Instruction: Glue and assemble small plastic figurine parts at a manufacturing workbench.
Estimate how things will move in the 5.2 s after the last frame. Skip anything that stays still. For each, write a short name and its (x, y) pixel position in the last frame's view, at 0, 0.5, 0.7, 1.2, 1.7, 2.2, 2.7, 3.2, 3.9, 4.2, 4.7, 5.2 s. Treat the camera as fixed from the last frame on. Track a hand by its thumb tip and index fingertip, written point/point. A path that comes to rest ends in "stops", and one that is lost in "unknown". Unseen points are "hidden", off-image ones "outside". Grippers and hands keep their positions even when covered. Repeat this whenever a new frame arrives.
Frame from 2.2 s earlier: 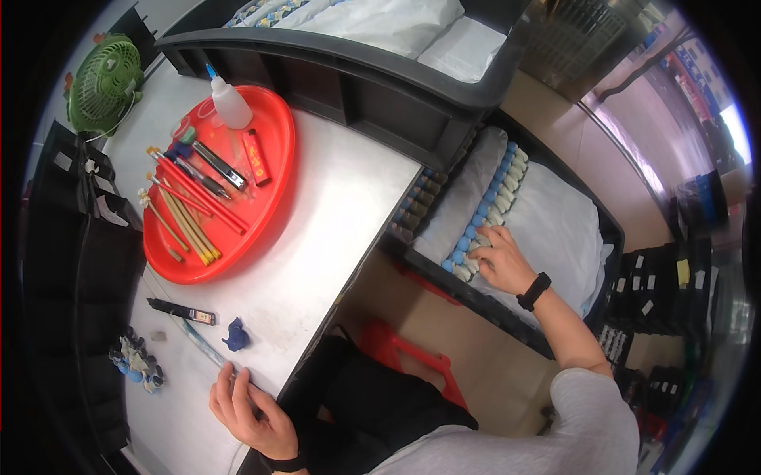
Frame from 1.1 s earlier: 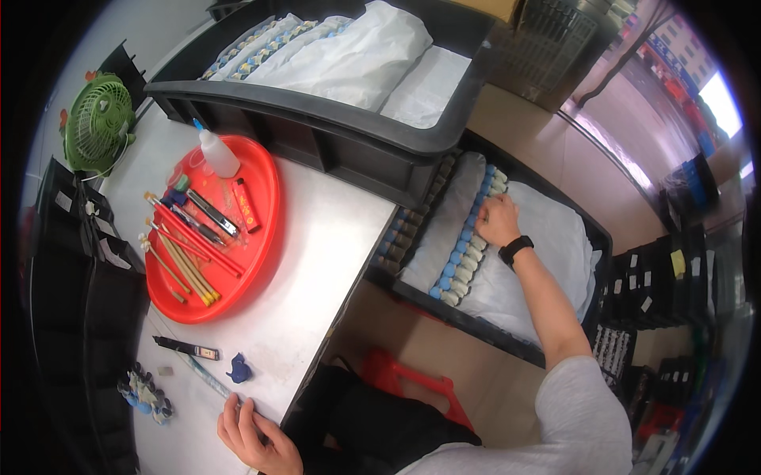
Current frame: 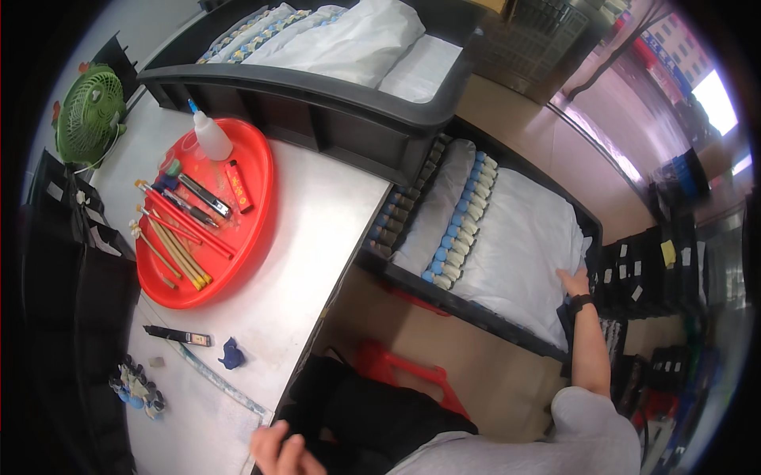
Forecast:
white liner sheet: (523, 246) (518, 243) (510, 223) (463, 171) (455, 204) (451, 213) (443, 214) (454, 172) (329, 421) stops
left hand: (289, 444)/(296, 434) (386, 388)/(393, 379) (422, 357)/(427, 333) (421, 268)/(407, 246) (414, 259)/(400, 239) (448, 269)/(422, 238) (392, 246)/(387, 253) (348, 319)/(340, 313) (311, 438)/(307, 432) (320, 428)/(317, 420) (157, 440)/(141, 420) (140, 386)/(126, 384)
right hand: (557, 273)/(579, 268) (561, 250)/(558, 249) (516, 179)/(514, 174) (386, 168)/(382, 162) (448, 197)/(442, 188) (459, 172)/(447, 157) (435, 197)/(434, 165) (348, 180)/(350, 154) (380, 148)/(385, 135) (444, 212)/(438, 199) (393, 347)/(374, 331) (133, 374)/(121, 344)

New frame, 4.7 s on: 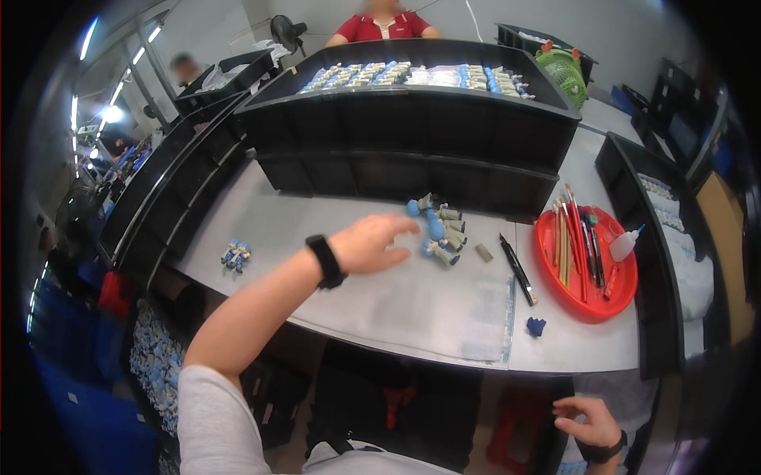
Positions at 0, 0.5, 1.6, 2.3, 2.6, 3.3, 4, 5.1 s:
blue-haired figurine: (426, 204) (436, 212) (390, 300) stops
left hand: (407, 255)/(415, 235) (415, 222)/(405, 204) (382, 304)/(392, 283) (385, 310)/(393, 285) (385, 311)/(392, 283) (386, 310)/(389, 283) (388, 311)/(393, 285) (387, 317)/(391, 284)
right hand: (561, 421)/(561, 405) (458, 227)/(466, 207) (387, 321)/(408, 291) (385, 327)/(412, 309) (382, 330)/(412, 310) (387, 326)/(412, 308) (383, 330)/(405, 311) (392, 326)/(405, 314)

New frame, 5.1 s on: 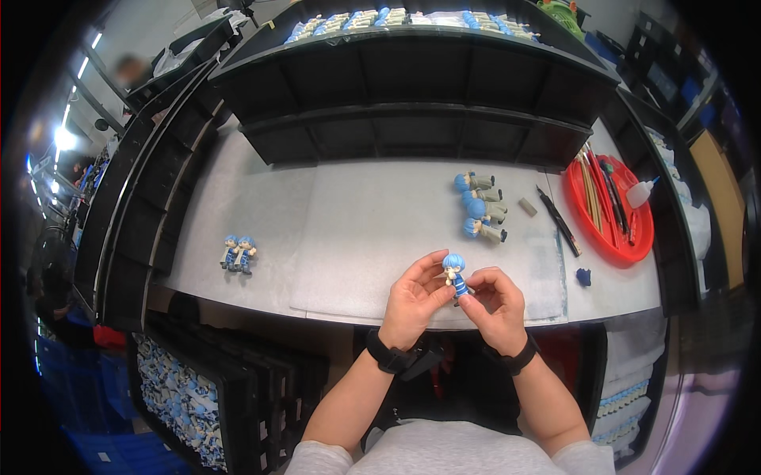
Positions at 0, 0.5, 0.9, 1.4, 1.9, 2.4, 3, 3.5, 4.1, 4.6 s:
blue-haired figurine: (457, 277) (457, 278) (458, 293) (459, 297) (457, 300) (458, 301) (454, 280) (451, 278) (457, 279) (458, 280)
left hand: (453, 290)/(447, 253) (452, 290)/(447, 255) (451, 298)/(460, 265) (450, 301)/(462, 270) (449, 305)/(464, 274) (449, 306)/(464, 275) (447, 288)/(448, 247) (444, 285)/(443, 248) (454, 294)/(444, 253) (458, 298)/(448, 256)
right hand: (461, 299)/(470, 283) (465, 296)/(472, 274) (480, 281)/(473, 268) (478, 286)/(472, 275) (476, 289)/(475, 282) (474, 292)/(474, 284) (480, 280)/(474, 268) (472, 288)/(466, 279) (469, 301)/(466, 286) (471, 303)/(465, 288)

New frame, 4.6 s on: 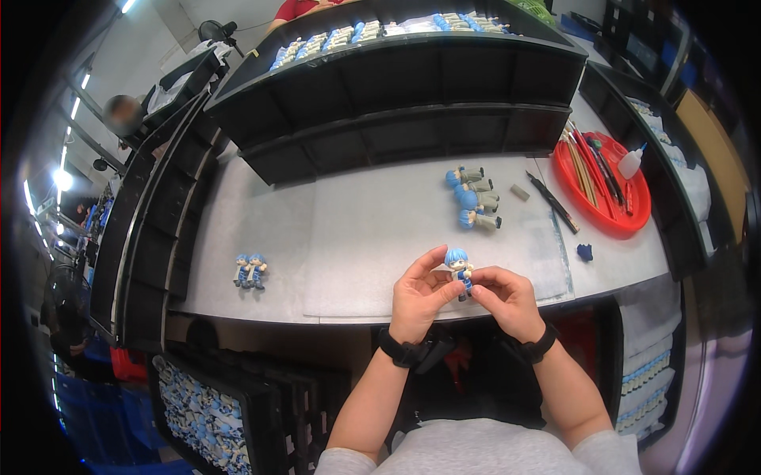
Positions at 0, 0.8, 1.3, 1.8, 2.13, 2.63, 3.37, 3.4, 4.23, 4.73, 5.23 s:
blue-haired figurine: (460, 271) (460, 272) (458, 270) (459, 271) (476, 276) (475, 282) (475, 287) (475, 287) (476, 291) (475, 288) (468, 275)
left hand: (461, 287)/(447, 249) (453, 281)/(444, 245) (453, 282)/(445, 245) (456, 284)/(445, 250) (449, 270)/(455, 261) (453, 275)/(461, 268) (457, 285)/(458, 277) (457, 285)/(459, 277) (458, 288)/(458, 283) (457, 285)/(458, 279) (448, 273)/(457, 256)
right hand: (475, 291)/(468, 278) (473, 293)/(471, 277) (473, 295)/(471, 275) (472, 295)/(472, 275) (492, 279)/(488, 258) (488, 286)/(486, 261) (488, 288)/(485, 263) (488, 288)/(485, 263) (486, 292)/(484, 269) (486, 289)/(483, 267) (484, 284)/(485, 271)

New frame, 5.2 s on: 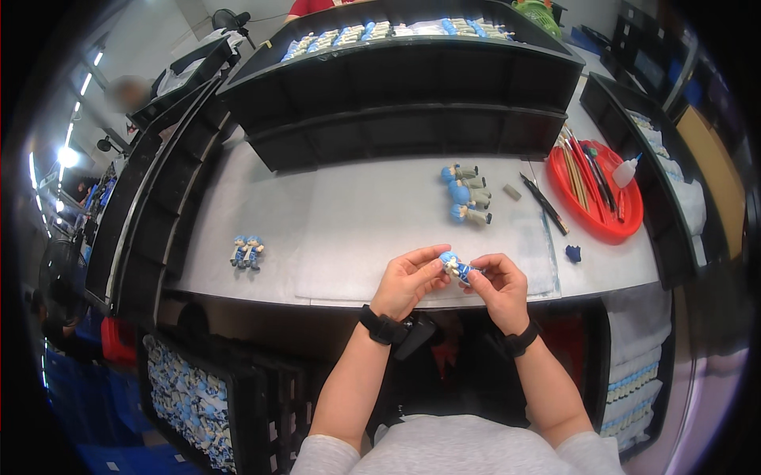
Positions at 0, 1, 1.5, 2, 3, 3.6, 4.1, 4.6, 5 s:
blue-haired figurine: (457, 267) (462, 266) (453, 268) (450, 263) (461, 265) (315, 245) (252, 303) (247, 312) (242, 306)
left hand: (437, 264)/(447, 248) (439, 262)/(450, 249) (437, 256)/(446, 247) (441, 264)/(444, 245) (452, 266)/(454, 239) (301, 245)/(313, 220) (246, 302)/(253, 289) (239, 311)/(248, 301) (234, 305)/(245, 296)
right hand: (471, 276)/(473, 264) (482, 261)/(476, 262) (458, 283)/(462, 269) (454, 280)/(460, 267) (465, 288)/(470, 268) (388, 205)/(385, 205) (253, 136)/(259, 138) (273, 111)/(283, 112) (265, 104)/(271, 105)

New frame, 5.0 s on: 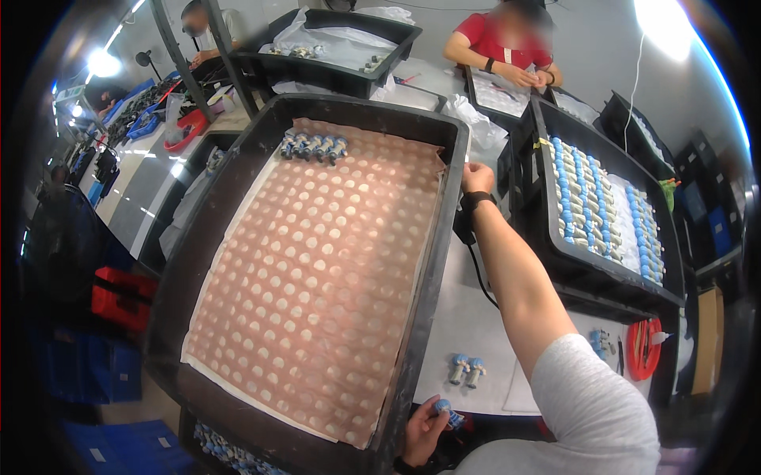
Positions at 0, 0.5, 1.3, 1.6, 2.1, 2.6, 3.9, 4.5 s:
blue-haired figurine: (448, 413) (450, 411) (454, 375) (469, 370) (480, 371) (482, 373) (488, 394) (436, 366)
small piece of yellow tape: hidden (466, 179) (456, 278) (477, 349) (489, 357) (488, 361) hidden hidden
left hand: (446, 415)/(440, 398) (447, 412)/(440, 396) (452, 384)/(439, 361) (471, 379)/(457, 353) (481, 377)/(472, 355) (482, 379)/(473, 356) (487, 402)/(484, 373) (440, 375)/(434, 353)
right hand: (462, 164)/(464, 166) (465, 181)/(484, 180) (458, 275)/(467, 260) (484, 346)/(485, 329) (496, 351)/(493, 335) (494, 355)/(491, 339) (495, 384)/(501, 351) (518, 377)/(517, 367)

